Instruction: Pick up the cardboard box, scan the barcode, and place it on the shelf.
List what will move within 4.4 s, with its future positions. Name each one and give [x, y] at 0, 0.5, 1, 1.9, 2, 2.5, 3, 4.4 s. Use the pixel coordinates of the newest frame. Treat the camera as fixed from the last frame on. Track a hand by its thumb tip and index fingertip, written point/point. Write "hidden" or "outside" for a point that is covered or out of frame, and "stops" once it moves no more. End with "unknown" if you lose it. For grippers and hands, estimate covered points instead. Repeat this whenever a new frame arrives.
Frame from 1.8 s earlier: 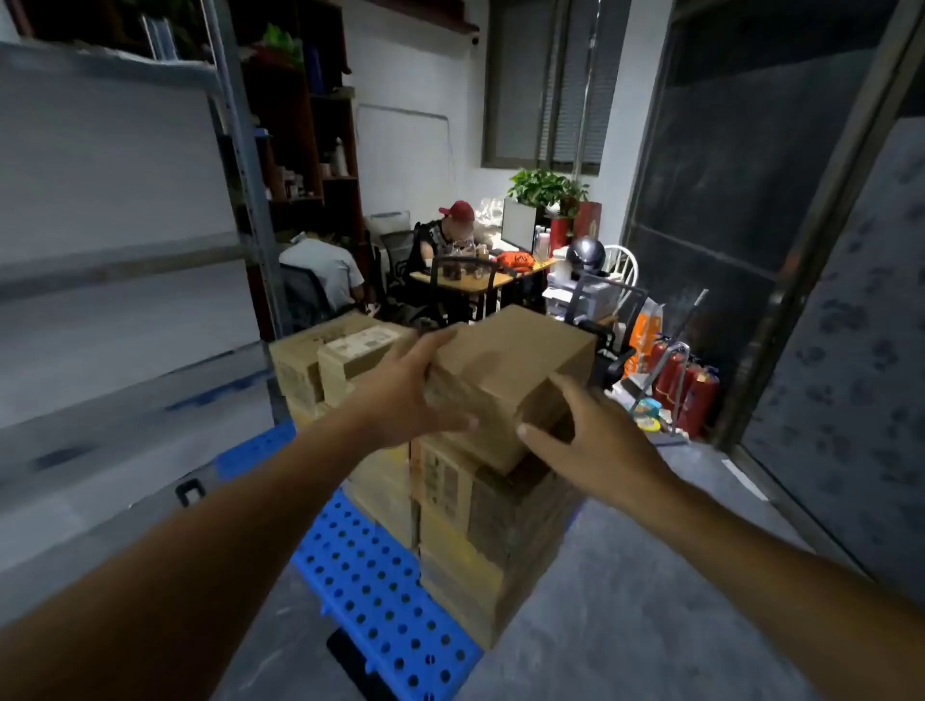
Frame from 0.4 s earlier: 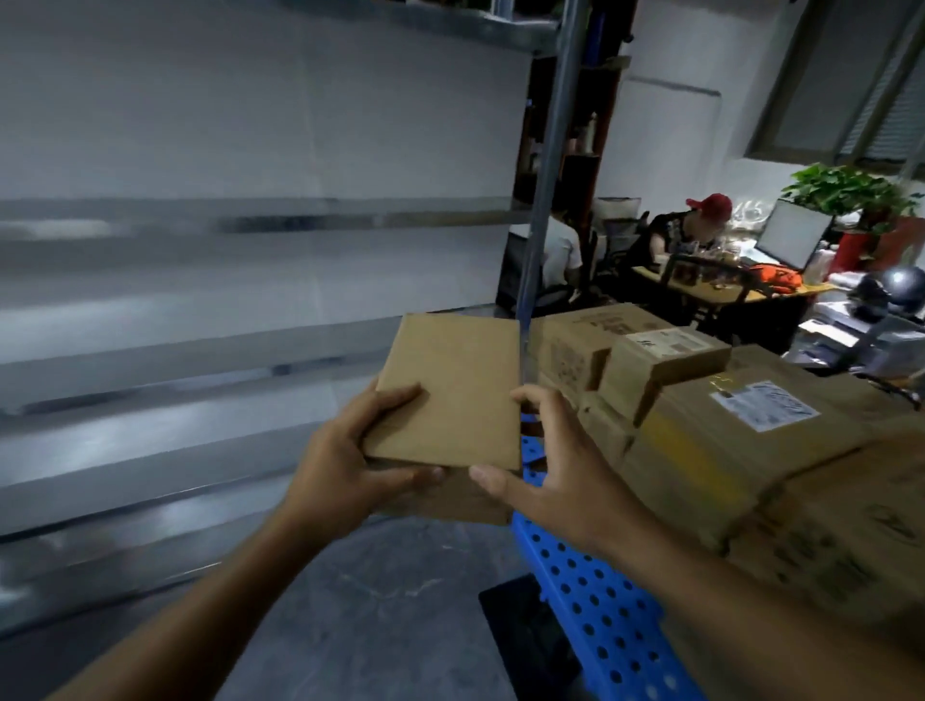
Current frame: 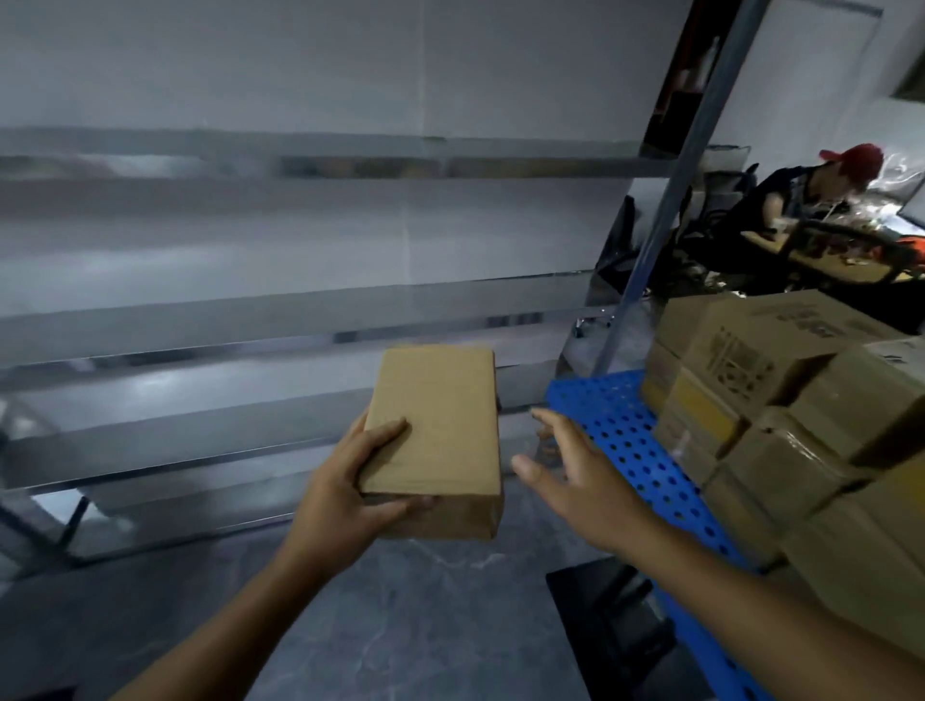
plain brown cardboard box with white label: [437, 437] [446, 391] [435, 383] [422, 377] [417, 376] [408, 380] [390, 391] [129, 297]
black handheld barcode scanner: [487, 393] [487, 393] [487, 393] [480, 388] [480, 390] [449, 390] [439, 392] [220, 275]
left hand: [431, 508]/[408, 423] [436, 439]/[430, 391] [435, 414]/[424, 383] [430, 405]/[425, 379] [417, 401]/[410, 380] [422, 414]/[414, 378] [394, 425]/[371, 388] [134, 357]/[78, 306]
right hand: [518, 455]/[527, 405] [484, 401]/[496, 388] [474, 395]/[483, 388] [472, 401]/[489, 382] [472, 402]/[488, 381] [453, 404]/[450, 380] [435, 395]/[435, 385] [218, 296]/[199, 267]

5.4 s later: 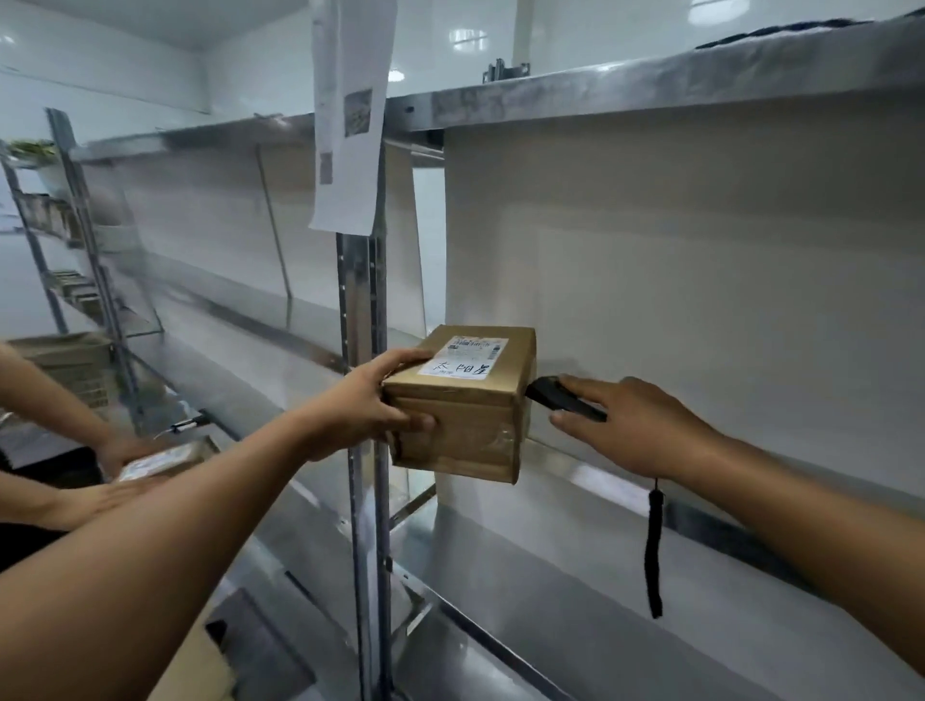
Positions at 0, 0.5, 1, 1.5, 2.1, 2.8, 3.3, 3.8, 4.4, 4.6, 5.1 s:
plain brown cardboard box with white label: [462, 400] [461, 352] [447, 354] stops
black handheld barcode scanner: [565, 400] [523, 381] [788, 643] hidden hidden hidden hidden hidden hidden hidden outside
left hand: [432, 427]/[440, 353] [467, 382]/[433, 313] [615, 588]/[617, 469] unknown
right hand: [551, 408]/[546, 372] [509, 386]/[518, 356] [749, 652]/[787, 583] unknown

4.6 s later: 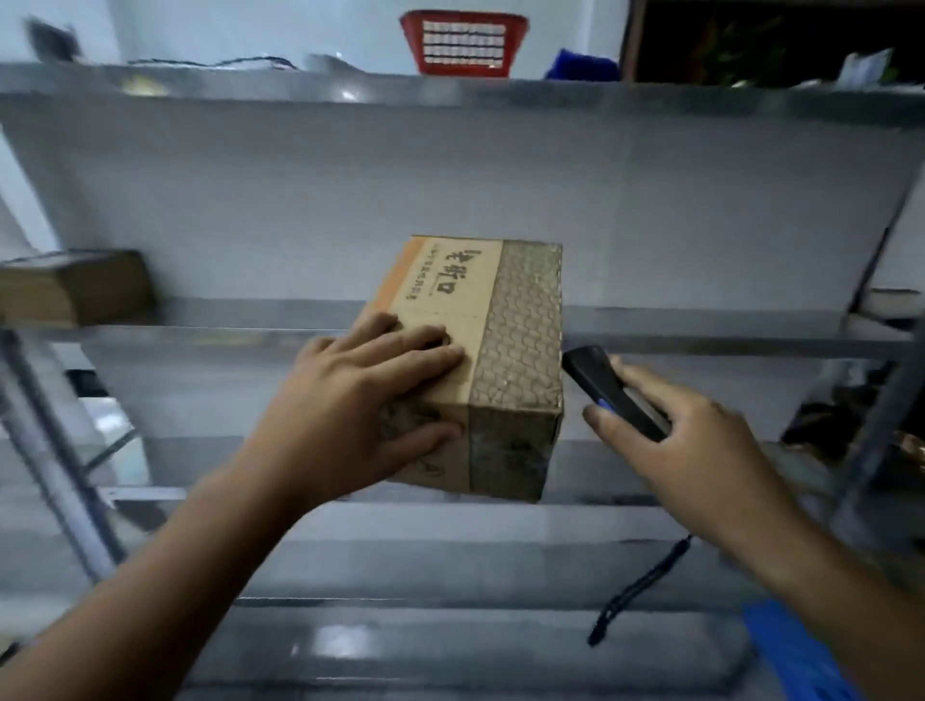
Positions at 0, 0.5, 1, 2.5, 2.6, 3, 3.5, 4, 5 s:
patterned cardboard box with orange stripe: [470, 358] [251, 308] [227, 283] [180, 266] [183, 269] [186, 274] [187, 270] [172, 270] hidden
black handheld barcode scanner: [614, 393] [338, 307] [312, 282] [271, 251] [255, 249] [235, 236] [228, 226] [241, 290] [489, 373]
left hand: [452, 426]/[457, 349] [240, 335]/[244, 298] [244, 287]/[239, 254] [144, 285]/[83, 266] [149, 300]/[104, 269] [178, 325]/[139, 298] [187, 315]/[134, 281] [159, 280]/[143, 258] [422, 365]/[429, 323]
right hand: [592, 412]/[606, 355] [324, 316]/[334, 294] [301, 289]/[307, 272] [257, 256]/[269, 233] [244, 257]/[245, 228] [221, 244]/[216, 221] [221, 239]/[210, 214] [232, 296]/[235, 282] [476, 380]/[500, 349]

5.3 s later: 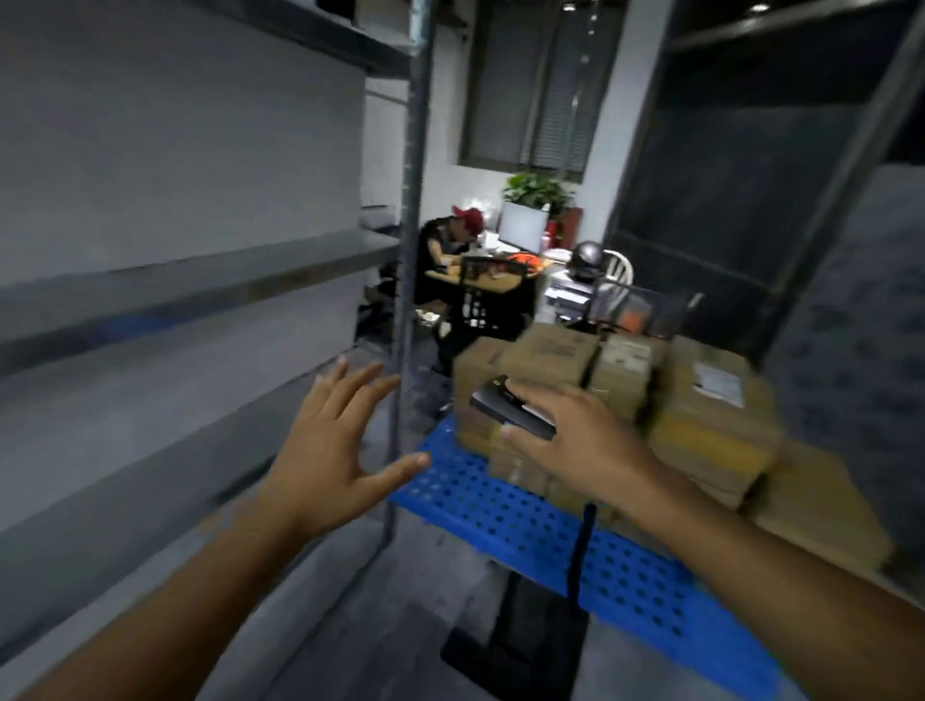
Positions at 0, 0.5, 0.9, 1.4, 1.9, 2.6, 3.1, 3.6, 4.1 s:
cardboard box with yellow tape: [715, 412] [715, 412] [715, 412] [730, 402] [700, 327] [156, 511] outside hidden hidden
black handheld barcode scanner: [512, 409] [890, 487] [820, 448] [826, 439] [822, 358] [385, 464] outside outside outside
left hand: [427, 455]/[399, 379] [755, 460]/[730, 397] [730, 426]/[707, 368] [744, 434]/[718, 378] [738, 385]/[699, 328] [191, 667]/[82, 598] unknown
right hand: [503, 426]/[506, 373] [872, 492]/[892, 463] [807, 449]/[826, 429] [815, 442]/[814, 421] [819, 367]/[799, 334] [385, 500]/[318, 433] outside outside outside

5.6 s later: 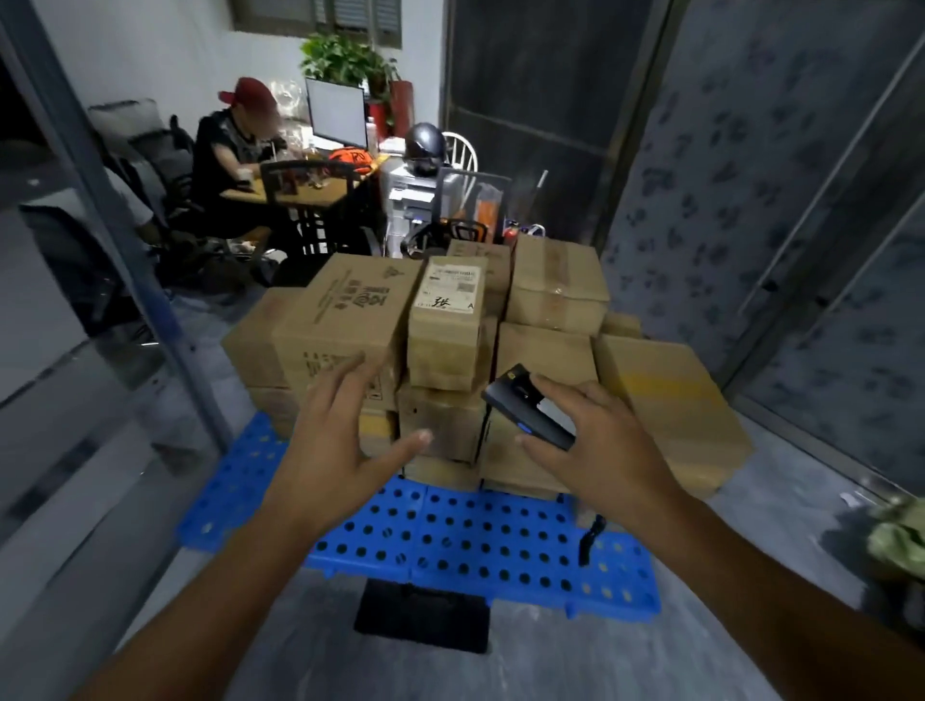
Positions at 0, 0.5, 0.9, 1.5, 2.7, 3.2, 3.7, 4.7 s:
small narrow cardboard box: [448, 321] [448, 321] [479, 283] [271, 295] hidden hidden hidden hidden
black handheld barcode scanner: [529, 408] [531, 326] [568, 290] [448, 274] hidden hidden hidden [503, 402]
left hand: [423, 431]/[382, 352] [478, 345]/[430, 295] [514, 334]/[468, 271] [370, 388]/[239, 319] unknown
right hand: [519, 434]/[538, 367] [517, 341]/[540, 304] [557, 303]/[565, 267] [457, 299]/[412, 239] unknown

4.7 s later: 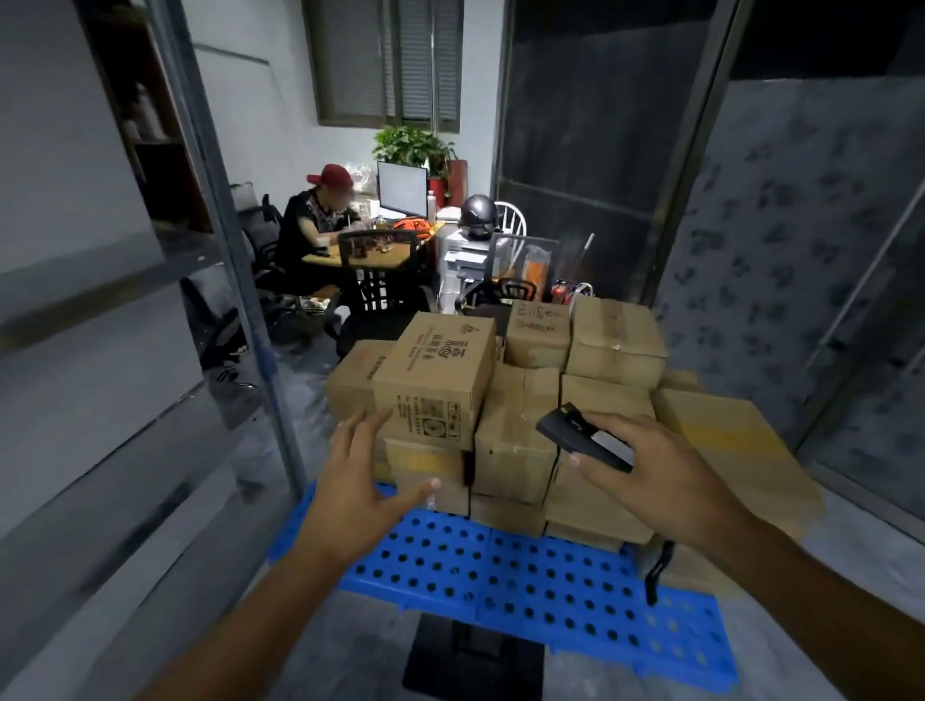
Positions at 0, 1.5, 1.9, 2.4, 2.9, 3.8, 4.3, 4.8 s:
cardboard box with printed tea logo: [437, 376] [544, 358] [560, 362] [522, 354] [547, 346] [541, 374] [544, 373] [527, 366]
black handheld barcode scanner: [585, 439] [642, 385] [628, 350] [580, 343] [631, 348] [616, 347] [653, 352] [644, 356]
left hand: [439, 478]/[392, 403] [551, 393]/[521, 342] [543, 390]/[512, 368] [533, 388]/[521, 334] [520, 368]/[494, 339] [530, 411]/[509, 357] [535, 412]/[511, 351] [547, 406]/[497, 359]
right hand: [572, 452]/[580, 406] [635, 389]/[634, 370] [618, 354]/[625, 328] [570, 352]/[579, 323] [616, 356]/[624, 331] [609, 364]/[601, 328] [646, 369]/[635, 333] [643, 367]/[621, 339]

